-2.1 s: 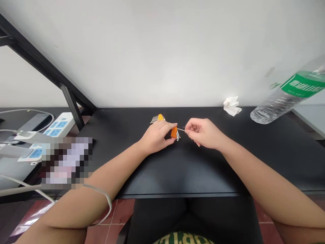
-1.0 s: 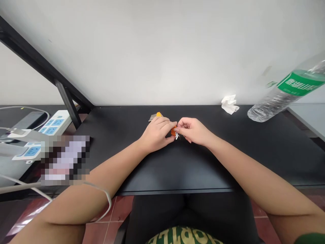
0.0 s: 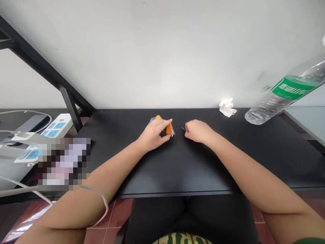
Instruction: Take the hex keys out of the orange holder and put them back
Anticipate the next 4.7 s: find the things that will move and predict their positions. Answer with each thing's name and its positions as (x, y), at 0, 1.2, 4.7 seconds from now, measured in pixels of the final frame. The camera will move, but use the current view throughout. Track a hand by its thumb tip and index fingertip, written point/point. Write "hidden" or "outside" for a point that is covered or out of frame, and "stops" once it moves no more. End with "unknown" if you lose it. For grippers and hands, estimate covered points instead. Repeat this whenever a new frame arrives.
left hand: (168, 133)/(173, 121) (170, 134)/(174, 127) (171, 134)/(174, 128)
right hand: (189, 133)/(190, 135) (184, 136)/(183, 135) unknown

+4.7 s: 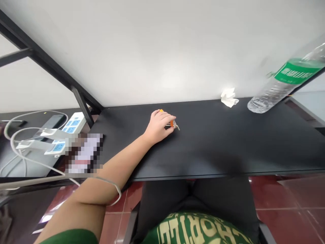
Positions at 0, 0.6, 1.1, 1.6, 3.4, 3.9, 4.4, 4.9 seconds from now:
left hand: (173, 126)/(176, 119) (173, 126)/(176, 120) (169, 125)/(170, 114) (168, 123)/(168, 115) (172, 129)/(172, 120) stops

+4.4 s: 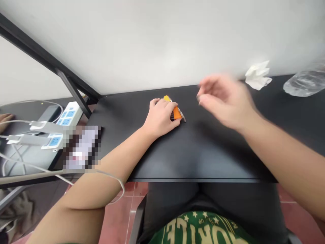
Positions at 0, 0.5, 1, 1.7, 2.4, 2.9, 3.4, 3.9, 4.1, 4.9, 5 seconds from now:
orange holder with hex key set: (177, 113) (179, 115) (179, 113) (178, 113) (177, 114) (182, 114) (184, 107) (188, 91) stops
orange hex key holder: (167, 99) (167, 99) (167, 99) (167, 99) (167, 99) (167, 99) (165, 103) (178, 111) (180, 111) (178, 109) (177, 110)
bunch of silver hex keys: hidden hidden hidden hidden (157, 100) (157, 100) (169, 105) (183, 109) (185, 109) (184, 105) (185, 106)
left hand: (179, 119)/(178, 108) (179, 118)/(181, 107) (178, 116)/(179, 104) (176, 117)/(175, 111) (178, 117)/(173, 115) (182, 116)/(182, 104) (167, 108)/(168, 97) (178, 116)/(182, 103) (181, 117)/(184, 104) (180, 115)/(180, 102) (180, 115)/(181, 102)
right hand: (196, 102)/(197, 98) (184, 121)/(184, 113) (184, 118)/(185, 114) (196, 115)/(196, 112) (189, 115)/(191, 118) (186, 113)/(189, 118) (186, 117)/(184, 120) (179, 116)/(181, 119) (181, 115)/(186, 120) (183, 108)/(189, 117) (183, 110)/(190, 118)

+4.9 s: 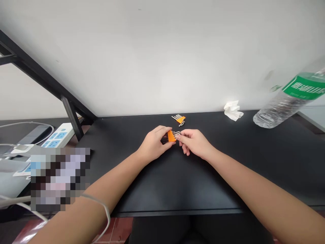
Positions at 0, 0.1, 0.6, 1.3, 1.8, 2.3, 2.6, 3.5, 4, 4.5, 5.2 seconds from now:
orange hex key holder: (171, 136) (171, 137) (165, 137) (163, 135) (164, 135) (164, 135) (164, 135) (164, 135) (165, 135) (164, 135) (174, 141)
large silver hex key: (176, 137) (176, 137) (179, 138) (185, 140) (185, 140) (180, 151) (182, 152) (173, 151) (175, 154) (183, 137) hidden
bunch of silver hex keys: (177, 134) (177, 134) (181, 135) (192, 136) (191, 135) (183, 139) (183, 139) (177, 138) (177, 138) (185, 134) hidden
left hand: (173, 141)/(173, 130) (173, 142)/(174, 130) (167, 141)/(168, 132) (166, 140)/(166, 130) (166, 139)/(166, 130) (167, 139)/(167, 130) (167, 140)/(167, 130) (167, 140)/(167, 130) (167, 140)/(168, 130) (167, 140)/(167, 129) (175, 146)/(176, 136)
right hand: (175, 136)/(181, 144) (175, 138)/(182, 145) (185, 134)/(189, 141) (198, 126)/(207, 137) (193, 130)/(194, 131) (186, 144)/(184, 142) (192, 146)/(193, 146) (179, 148)/(179, 149) (181, 149)/(181, 151) (192, 136)/(189, 135) (175, 138)/(175, 141)

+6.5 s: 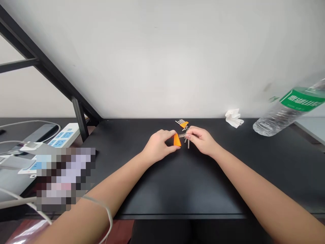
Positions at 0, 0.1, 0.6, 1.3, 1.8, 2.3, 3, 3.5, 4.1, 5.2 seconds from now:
orange hex key holder: (177, 140) (176, 141) (176, 143) hidden hidden (140, 157) (140, 157) (141, 159) (150, 148) (163, 140)
large silver hex key: hidden hidden hidden (184, 160) (184, 160) (187, 156) (186, 150) stops
bunch of silver hex keys: (183, 136) (182, 137) (182, 139) (191, 152) (191, 152) (190, 153) (189, 148) stops
thin silver hex key: hidden hidden hidden (192, 139) (198, 140) hidden hidden hidden (199, 148) (201, 146)
left hand: (178, 147)/(177, 139) (178, 147)/(176, 139) (178, 149)/(177, 140) (172, 140)/(173, 139) (178, 150)/(175, 146) (183, 157)/(179, 154) (161, 139)/(152, 140) (147, 152)/(137, 148) (154, 152)/(153, 146) (167, 144)/(165, 139)
right hand: (187, 134)/(187, 140) (186, 135)/(184, 139) (186, 136)/(187, 143) (197, 136)/(201, 143) (204, 142)/(212, 146) (195, 152)/(199, 155) (195, 150)/(196, 151) (201, 147)/(200, 151) (202, 148)/(202, 150) (209, 149)/(207, 149)

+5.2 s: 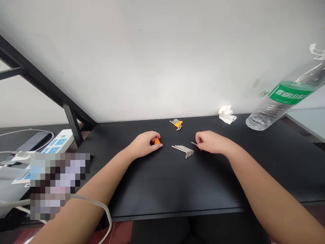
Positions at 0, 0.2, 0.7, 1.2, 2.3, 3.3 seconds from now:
orange hex key holder: (157, 142) (157, 141) (157, 142) (157, 141) (159, 143) (161, 147)
large silver hex key: (180, 150) (180, 150) (180, 150) (180, 150) (177, 153) (170, 153)
left hand: (161, 145)/(159, 140) (161, 145)/(159, 140) (161, 145)/(159, 140) (161, 145)/(159, 140) (159, 148)/(163, 138) (163, 153)/(166, 143)
right hand: (202, 147)/(200, 147) (204, 147)/(202, 148) (200, 149)/(200, 150) (197, 147)/(196, 150) (185, 154)/(186, 158) (177, 154)/(173, 158)

